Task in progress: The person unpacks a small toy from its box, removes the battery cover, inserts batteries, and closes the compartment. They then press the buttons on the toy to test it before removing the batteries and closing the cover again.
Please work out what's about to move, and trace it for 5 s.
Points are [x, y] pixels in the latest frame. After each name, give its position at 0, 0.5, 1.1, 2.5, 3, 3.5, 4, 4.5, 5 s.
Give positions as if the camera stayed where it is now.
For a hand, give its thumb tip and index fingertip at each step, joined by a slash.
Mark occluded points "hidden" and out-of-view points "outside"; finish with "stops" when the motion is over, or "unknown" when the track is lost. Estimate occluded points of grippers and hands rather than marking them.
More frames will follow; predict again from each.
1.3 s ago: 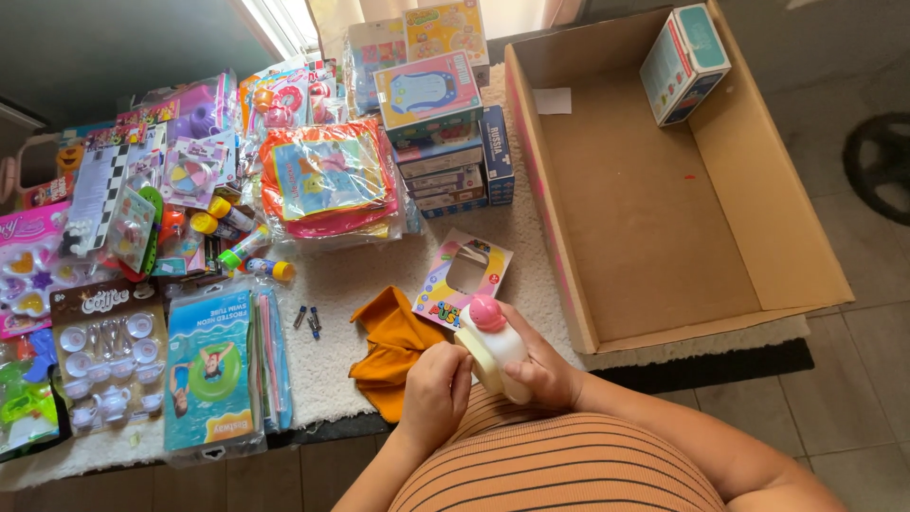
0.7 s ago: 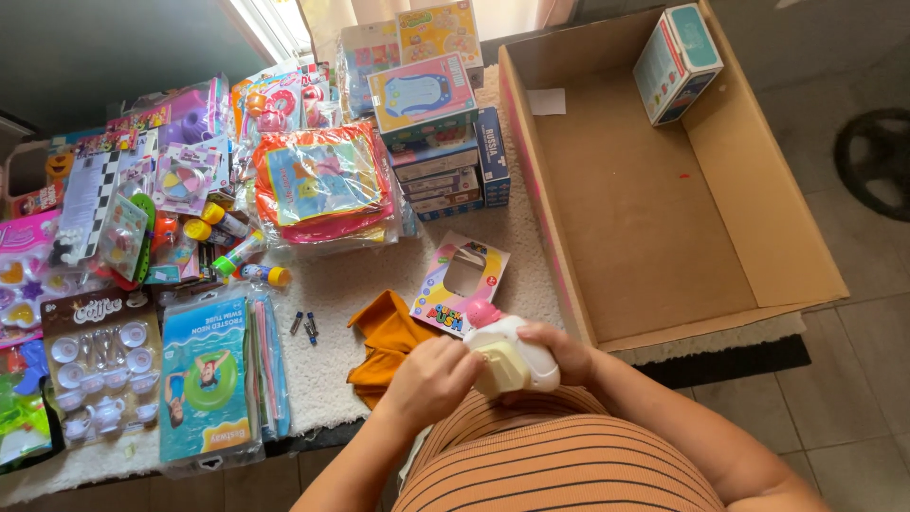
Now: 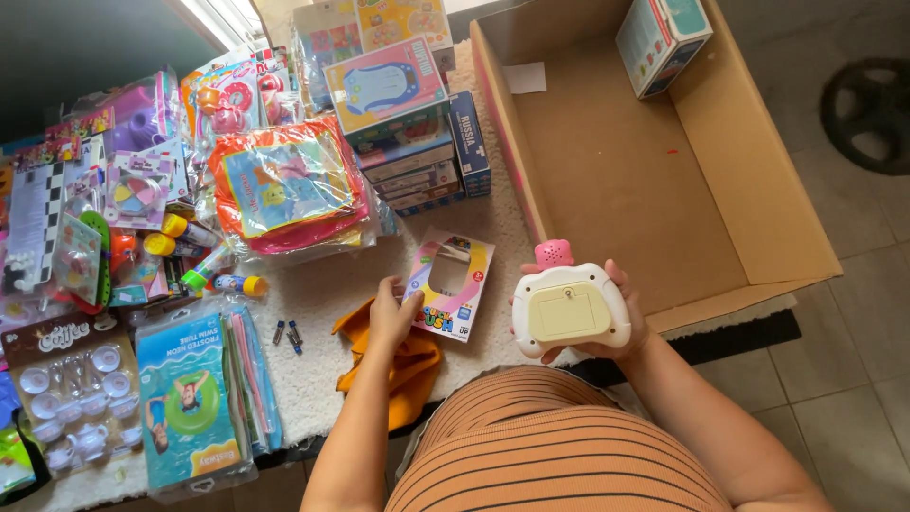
white pop-it game toy with pink top: [570, 306] [531, 325] [527, 340] [533, 324] [529, 332] [515, 342] [513, 342] [512, 354] [535, 332]
left hand: [420, 294]/[399, 279] [520, 356]/[504, 303] [523, 386]/[499, 325] [529, 362]/[506, 322] [494, 342]/[500, 336] [486, 345]/[482, 344] [485, 354]/[483, 370] [477, 354]/[471, 370] [407, 240]/[400, 241]
right hand: [620, 259]/[528, 265] [562, 289]/[516, 299] [549, 301]/[494, 311] [551, 288]/[516, 276] [550, 302]/[509, 293] [542, 336]/[504, 293] [528, 393]/[506, 300] [531, 325]/[491, 302] [579, 291]/[517, 303]

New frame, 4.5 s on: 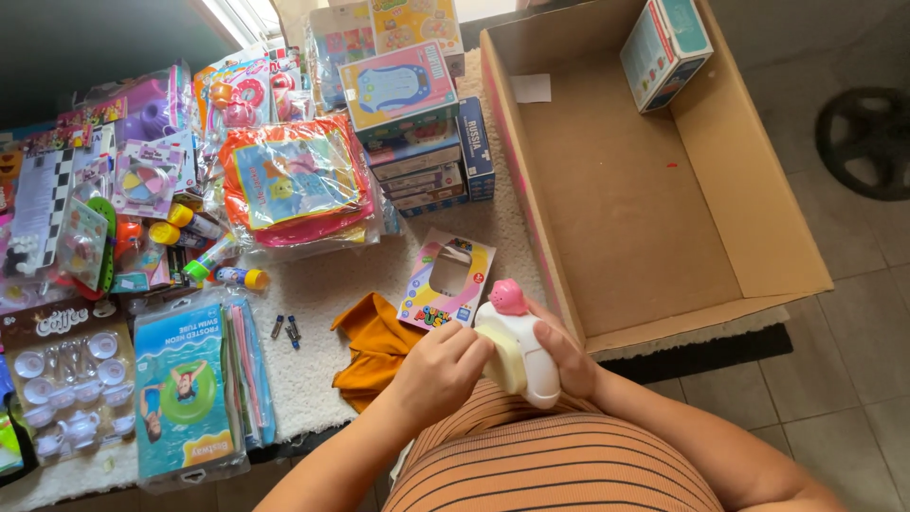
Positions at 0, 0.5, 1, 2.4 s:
white pop-it game toy with pink top: [516, 350] [538, 332] [556, 292] [505, 286]
left hand: [483, 347]/[476, 364] [414, 238]/[407, 239] [502, 267]/[485, 228] [432, 275]/[444, 266]
right hand: [536, 322]/[496, 299] [582, 293]/[520, 304] [614, 261]/[549, 246] [526, 299]/[519, 282]

